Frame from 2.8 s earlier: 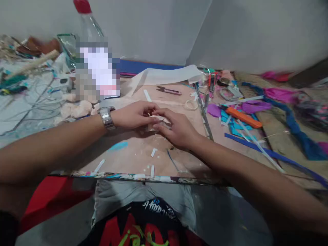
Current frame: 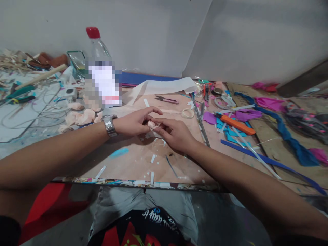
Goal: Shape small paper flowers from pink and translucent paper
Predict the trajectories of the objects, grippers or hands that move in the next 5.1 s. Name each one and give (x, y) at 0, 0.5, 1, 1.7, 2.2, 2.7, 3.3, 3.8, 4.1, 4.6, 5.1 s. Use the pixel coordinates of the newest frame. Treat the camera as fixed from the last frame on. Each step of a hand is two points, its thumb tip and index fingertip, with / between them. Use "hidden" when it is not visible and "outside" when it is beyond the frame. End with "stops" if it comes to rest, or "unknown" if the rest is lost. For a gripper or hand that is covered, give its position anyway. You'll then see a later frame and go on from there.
small pale pink paper flower: (153, 126) (153, 129) (155, 124) (156, 124) (156, 120) (158, 119) (159, 122) (160, 121) (160, 120) (161, 119) (163, 120)
left hand: (152, 134)/(164, 117) (148, 135)/(168, 118) (161, 126)/(165, 121) (163, 122)/(166, 120) (164, 124)/(164, 122) (161, 122)/(155, 117) (163, 123)/(156, 126) (163, 123)/(155, 127) (163, 125)/(156, 130) (163, 125)/(158, 131) (161, 122)/(158, 124)
right hand: (155, 128)/(149, 121) (155, 132)/(147, 126) (155, 129)/(155, 125) (154, 131)/(150, 119) (157, 123)/(156, 119) (155, 123)/(160, 124) (158, 128)/(159, 125) (160, 126)/(156, 120) (158, 124)/(156, 114) (157, 123)/(159, 124) (158, 124)/(161, 126)

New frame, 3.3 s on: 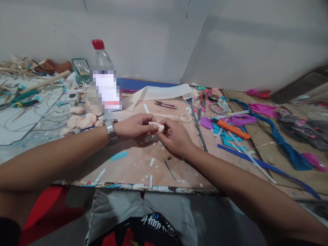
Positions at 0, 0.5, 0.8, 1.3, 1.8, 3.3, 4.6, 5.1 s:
small pale pink paper flower: (157, 126) (159, 125) (159, 124) (160, 123) (161, 124) (161, 132) (156, 135) (156, 135)
left hand: (162, 127)/(155, 130) (161, 128)/(154, 131) (161, 129)/(155, 134) (162, 129)/(157, 135) (160, 126)/(157, 128) (158, 131)/(157, 132) (156, 134)/(154, 135) (156, 134)/(155, 137)
right hand: (157, 132)/(157, 129) (159, 130)/(155, 124) (157, 128)/(155, 118) (156, 127)/(157, 128) (157, 128)/(160, 130) (153, 135)/(163, 142) (151, 143)/(155, 145) (151, 143)/(155, 146)

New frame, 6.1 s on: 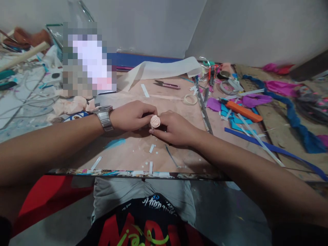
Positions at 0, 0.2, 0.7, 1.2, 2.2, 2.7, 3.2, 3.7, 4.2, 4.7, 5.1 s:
small pale pink paper flower: (155, 122) (155, 122) (155, 122) (155, 122) (156, 116) (157, 114) (155, 115) stops
right hand: (151, 131)/(154, 132) (151, 131)/(154, 132) (151, 131)/(154, 132) (150, 131)/(153, 132) (151, 125)/(155, 129) (151, 123)/(154, 127) (151, 124)/(155, 128) (151, 125)/(154, 128) (151, 124)/(154, 127) (152, 127)/(153, 129) (151, 127)/(152, 129)

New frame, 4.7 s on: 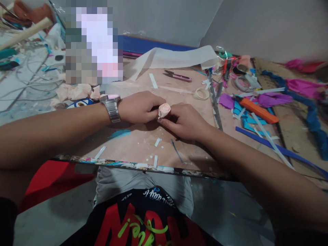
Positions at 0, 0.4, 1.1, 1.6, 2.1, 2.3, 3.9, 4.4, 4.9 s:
small pale pink paper flower: (165, 110) (164, 110) (164, 111) (164, 110) (164, 111) (164, 111) (165, 104) (165, 103) (167, 102)
left hand: (161, 113)/(157, 116) (161, 113)/(157, 116) (162, 114)/(158, 117) (160, 114)/(158, 117) (160, 114)/(157, 117) (161, 114)/(157, 117) (166, 106)/(162, 112) (164, 106)/(164, 113) (162, 108)/(164, 108)
right hand: (159, 120)/(160, 122) (159, 120)/(159, 122) (160, 120)/(159, 122) (160, 121)/(159, 122) (160, 121)/(159, 123) (159, 121)/(159, 123) (166, 112)/(163, 99) (165, 111)/(160, 98) (167, 112)/(164, 99)

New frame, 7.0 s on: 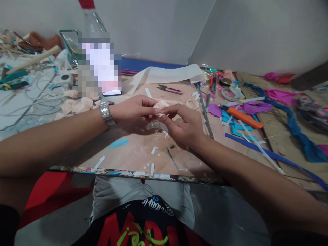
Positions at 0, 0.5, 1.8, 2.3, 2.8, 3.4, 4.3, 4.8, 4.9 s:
small pale pink paper flower: (161, 109) (160, 113) (162, 115) (164, 116) (163, 118) (164, 120) (165, 123) (162, 122) (162, 123)
left hand: (164, 114)/(155, 119) (163, 119)/(158, 123) (170, 115)/(161, 117) (167, 121)/(160, 118) (167, 116)/(160, 118) (168, 120)/(159, 115) (167, 119)/(159, 115) (165, 117)/(159, 110) (166, 117)/(159, 111)
right hand: (160, 116)/(160, 114) (159, 119)/(159, 109) (163, 112)/(166, 114) (165, 110)/(166, 111) (165, 112)/(166, 112) (169, 113)/(170, 115) (166, 113)/(163, 114) (162, 114)/(163, 116) (161, 114)/(163, 115)

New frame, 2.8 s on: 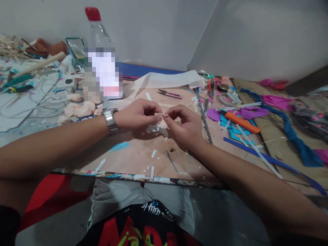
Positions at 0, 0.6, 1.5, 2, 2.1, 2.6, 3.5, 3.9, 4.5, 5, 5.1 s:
small pale pink paper flower: (162, 122) (164, 124) (165, 127) (162, 126) (162, 127) (163, 126) (159, 128) (158, 126) (153, 118) (151, 124) (151, 124)
left hand: (167, 120)/(160, 122) (168, 124)/(159, 119) (167, 123)/(159, 119) (165, 121)/(159, 115) (165, 121)/(159, 115) (170, 120)/(163, 120) (165, 121)/(159, 111) (164, 122)/(159, 118) (159, 124)/(158, 117) (159, 119)/(156, 117) (158, 118)/(156, 116)
right hand: (165, 116)/(166, 116) (169, 117)/(169, 119) (166, 117)/(163, 118) (162, 118)/(163, 120) (161, 119)/(163, 119) (164, 116)/(166, 117) (157, 122)/(159, 117) (158, 121)/(161, 118) (159, 125)/(159, 126) (156, 126)/(154, 125) (156, 125)/(154, 125)

